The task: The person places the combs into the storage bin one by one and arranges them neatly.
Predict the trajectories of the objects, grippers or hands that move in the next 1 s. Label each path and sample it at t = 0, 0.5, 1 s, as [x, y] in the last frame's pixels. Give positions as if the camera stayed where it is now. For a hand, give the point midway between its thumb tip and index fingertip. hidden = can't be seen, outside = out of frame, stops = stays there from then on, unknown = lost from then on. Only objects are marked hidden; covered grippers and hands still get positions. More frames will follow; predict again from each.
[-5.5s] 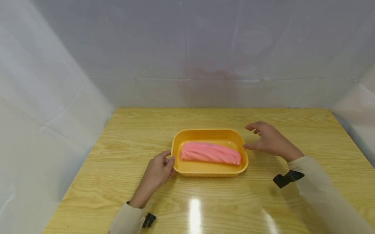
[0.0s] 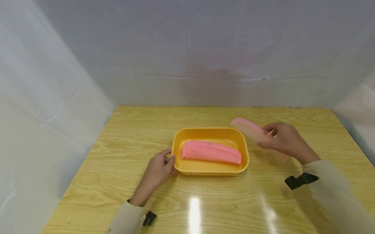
pink comb with floral print: [261, 138] [247, 134] [232, 133]
right hand: [252, 137] [239, 134] [226, 134]

